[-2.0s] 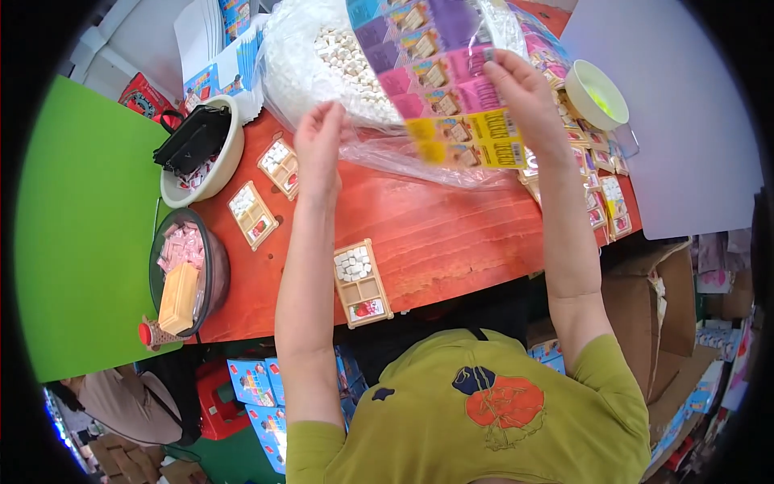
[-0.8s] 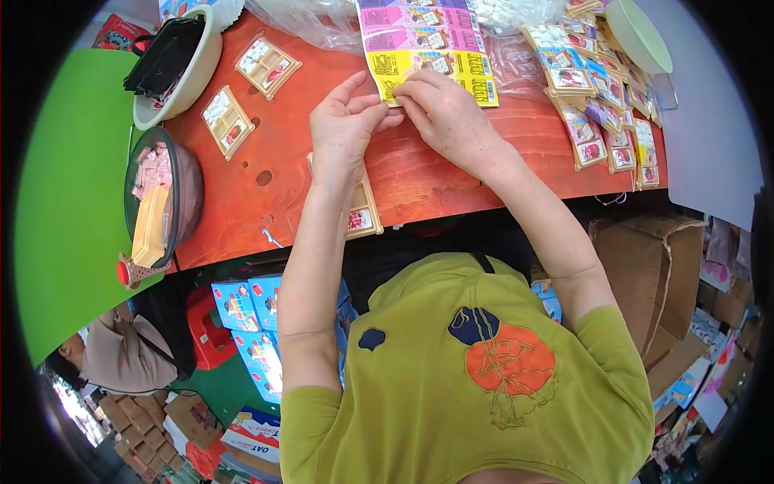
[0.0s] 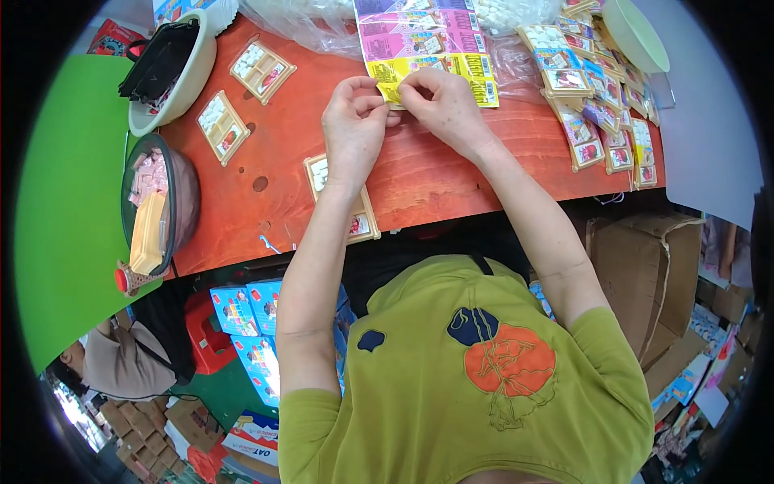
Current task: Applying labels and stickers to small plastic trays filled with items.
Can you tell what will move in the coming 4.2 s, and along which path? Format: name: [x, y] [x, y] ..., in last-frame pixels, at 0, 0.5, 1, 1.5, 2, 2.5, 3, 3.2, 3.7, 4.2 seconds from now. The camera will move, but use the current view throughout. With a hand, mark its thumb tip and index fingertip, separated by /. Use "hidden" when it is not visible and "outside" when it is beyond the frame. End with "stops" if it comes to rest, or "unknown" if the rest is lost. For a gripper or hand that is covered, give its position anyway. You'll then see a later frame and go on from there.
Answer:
multicolored label sheet: [421, 27] [418, 29] [418, 29] [417, 29] [430, 28] [445, 46] stops
small beige candy tray: [343, 201] [343, 201] [343, 201] [343, 201] [343, 201] [343, 201] [343, 201] [343, 201] [343, 201] [351, 271]
yellow label strip: [435, 93] [435, 96] [435, 95] [437, 98] [626, 60] [420, 137] [334, 183] [329, 200] [334, 201] [365, 235]
yellow label strip: [428, 65] [425, 67] [424, 68] [424, 68] [431, 72] [439, 86] stops
pink label strip: [423, 44] [420, 45] [420, 45] [420, 48] [431, 46] [438, 60] stops
left hand: [384, 103]/[376, 83] [383, 106]/[372, 86] [381, 105]/[376, 89] [376, 110]/[379, 96] [386, 113]/[386, 112] [345, 171]/[378, 154] [284, 200]/[301, 198] [294, 212]/[283, 198] [309, 207]/[278, 196] [339, 249]/[330, 245]
right hand: [404, 91]/[406, 93] [398, 93]/[401, 92] [396, 93]/[397, 89] [399, 88]/[400, 88] [668, 88]/[659, 66] [386, 200]/[382, 187] [384, 171]/[381, 125] [370, 189]/[365, 155] [381, 194]/[358, 189] [393, 233]/[384, 221]

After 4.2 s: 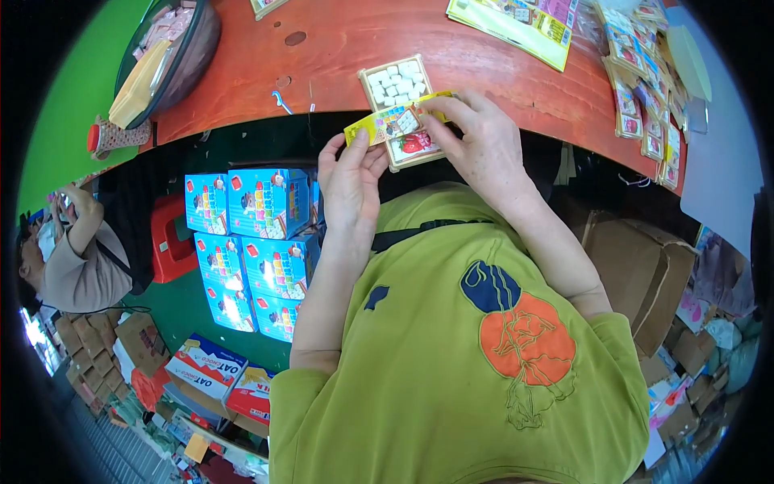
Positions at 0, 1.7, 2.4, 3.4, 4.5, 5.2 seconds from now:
multicolored label sheet: [522, 10] [522, 10] [522, 10] [522, 10] [509, 19] [507, 19]
small beige candy tray: [404, 113] [537, 227] [537, 211] hidden hidden hidden
small beige candy tray: outside outside outside outside [370, 35] [373, 39]
yellow label strip: [397, 121] [446, 190] [469, 194] hidden hidden hidden
yellow label strip: [518, 12] [518, 12] [518, 12] [518, 12] [505, 59] [500, 62]
pink label strip: outside outside outside outside [510, 34] [507, 38]
left hand: [359, 132]/[346, 131] [451, 219]/[456, 191] [471, 203]/[478, 160] [329, 19]/[325, 9] [411, 58]/[381, 12] [401, 64]/[390, 43]
right hand: [434, 121]/[428, 105] [520, 187]/[512, 170] [506, 208]/[495, 193] [658, 50]/[660, 49] [470, 81]/[473, 58] [465, 43]/[472, 40]

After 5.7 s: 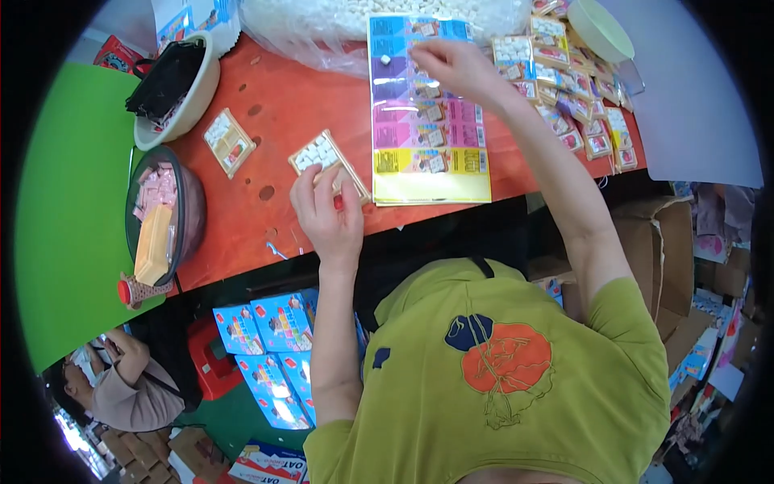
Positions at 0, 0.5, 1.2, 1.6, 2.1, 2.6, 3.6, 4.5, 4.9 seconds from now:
multicolored label sheet: [428, 106] [436, 122] [452, 153] [448, 153] [444, 156] [437, 158] [438, 139] stops
yellow label strip: [431, 161] [446, 177] [467, 203] [465, 204] [465, 204] [461, 204] [655, 135] [341, 229] [321, 190]
pink label strip: [429, 136] [444, 152] [460, 177] [460, 183] [457, 183] [450, 183] [455, 163] [457, 171] [457, 171]
left hand: [350, 181]/[336, 169] [392, 163]/[387, 150] [424, 231]/[422, 223] [428, 225]/[428, 220] [428, 227]/[427, 221] [423, 232]/[422, 224] [425, 218]/[411, 209] [291, 240]/[314, 218] [295, 198]/[275, 190]
right hand: [414, 56]/[415, 54] [462, 163]/[454, 149] [453, 213]/[449, 203] [439, 226]/[436, 216] [438, 220]/[439, 216] [431, 225]/[431, 220] [671, 151]/[668, 134] [380, 193]/[372, 156] [362, 155]/[357, 140]

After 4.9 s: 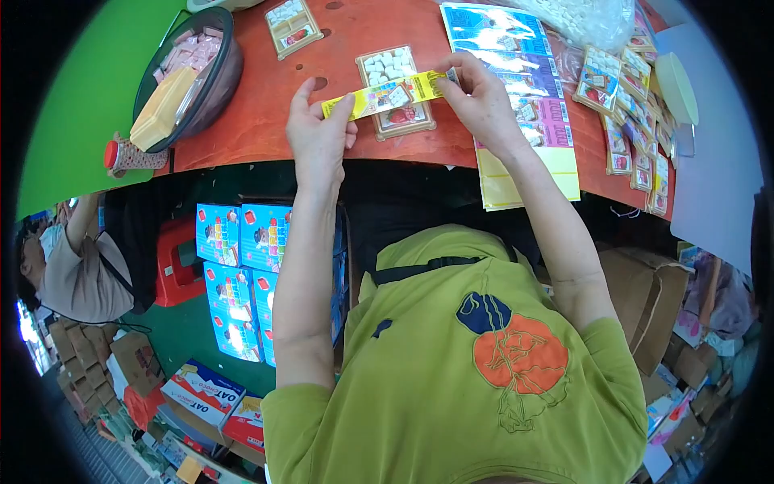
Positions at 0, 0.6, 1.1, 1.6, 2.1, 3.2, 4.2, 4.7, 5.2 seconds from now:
multicolored label sheet: [513, 94] [513, 94] [513, 94] [513, 94] [513, 94] [513, 94] [513, 94] [503, 95] [480, 89]
small beige candy tray: [394, 93] [394, 93] [385, 154] [395, 163] [394, 190] [470, 245] hidden hidden hidden
small beige candy tray: [293, 27] [293, 27] [293, 27] [293, 27] [293, 27] [293, 27] [293, 27] [293, 28] [336, 92]
yellow label strip: [387, 96] [391, 104] [389, 155] [404, 162] [414, 193] [460, 221] hidden hidden hidden
pink label strip: [530, 136] [530, 136] [530, 136] [530, 136] [530, 136] [530, 136] [530, 136] [513, 130] [487, 116]
left hand: [350, 97]/[326, 85] [355, 108]/[335, 91] [364, 170]/[364, 163] [388, 168]/[395, 164] [402, 211]/[401, 193] [456, 230]/[456, 197] [384, 100]/[380, 88] [325, 41]/[298, 31] [372, 124]/[340, 97]
right hand: [439, 82]/[439, 67] [437, 103]/[417, 94] [423, 146]/[402, 136] [434, 151]/[413, 141] [450, 158]/[435, 147] [496, 271]/[474, 220] [645, 71]/[648, 72] [467, 98]/[478, 65] [457, 83]/[463, 53]

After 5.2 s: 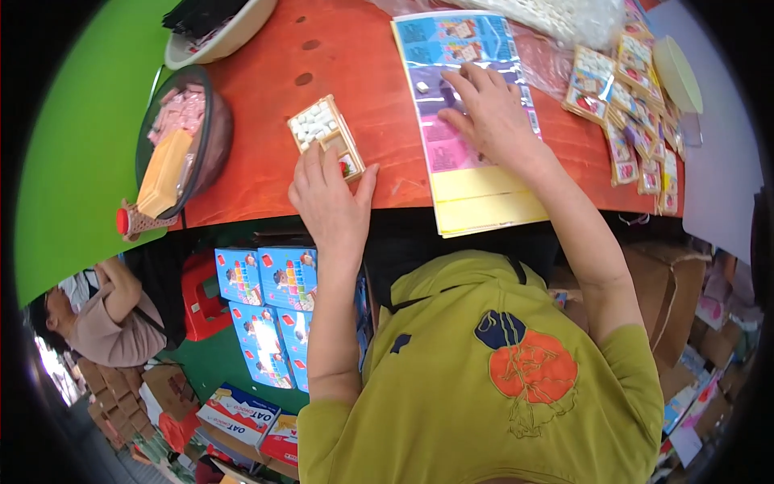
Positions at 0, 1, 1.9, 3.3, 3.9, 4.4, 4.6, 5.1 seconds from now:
multicolored label sheet: [472, 116] [483, 150] [487, 152] [482, 121] [491, 116] stops
pink label strip: [481, 148] [492, 188] [506, 190] [665, 159] [405, 193] [372, 219] [330, 186] [322, 157]
small white candy piece: [422, 87] [424, 119] hidden hidden hidden hidden hidden hidden
left hand: [368, 168]/[332, 146] [447, 211]/[448, 214] [459, 215]/[460, 203] [442, 175]/[431, 159] [345, 208]/[374, 191] [333, 224]/[335, 209] [304, 192]/[274, 177] [301, 162]/[275, 155]
right hand: [448, 112]/[450, 78] [434, 115]/[428, 103] [474, 215]/[471, 205] [695, 198]/[692, 183] [470, 191]/[473, 161] [418, 183]/[413, 153] [384, 151]/[382, 139] [371, 123]/[369, 118]

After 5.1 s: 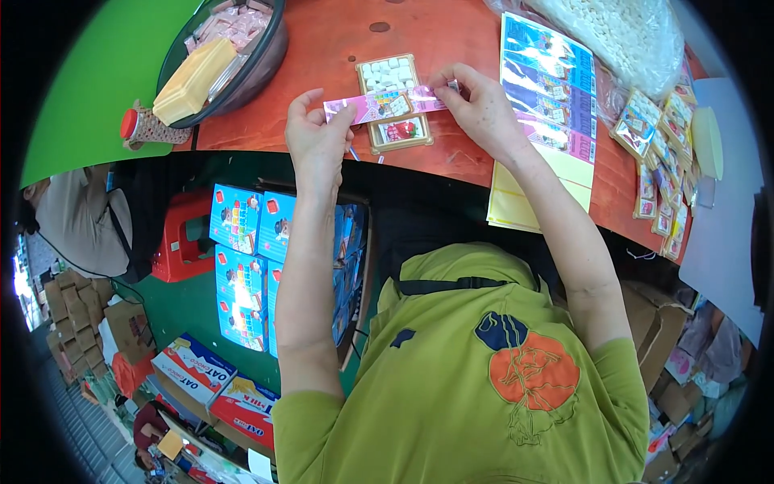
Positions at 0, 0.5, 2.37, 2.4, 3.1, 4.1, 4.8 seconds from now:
small beige candy tray: [393, 103] [393, 103] [400, 216] [399, 216] [481, 288] [533, 185] [634, 151]
pink label strip: [387, 104] [392, 111] [408, 212] [407, 213] [468, 256] [530, 192] [631, 159]
left hand: [353, 107]/[323, 94] [360, 115]/[332, 101] [392, 227]/[395, 206] [392, 229]/[394, 207] [461, 277]/[470, 258] [520, 188]/[518, 168] [580, 161]/[568, 128]
right hand: [438, 90]/[437, 85] [445, 105]/[424, 95] [443, 181]/[425, 160] [447, 182]/[430, 159] [497, 255]/[490, 247] [563, 182]/[539, 149] [656, 154]/[650, 139]

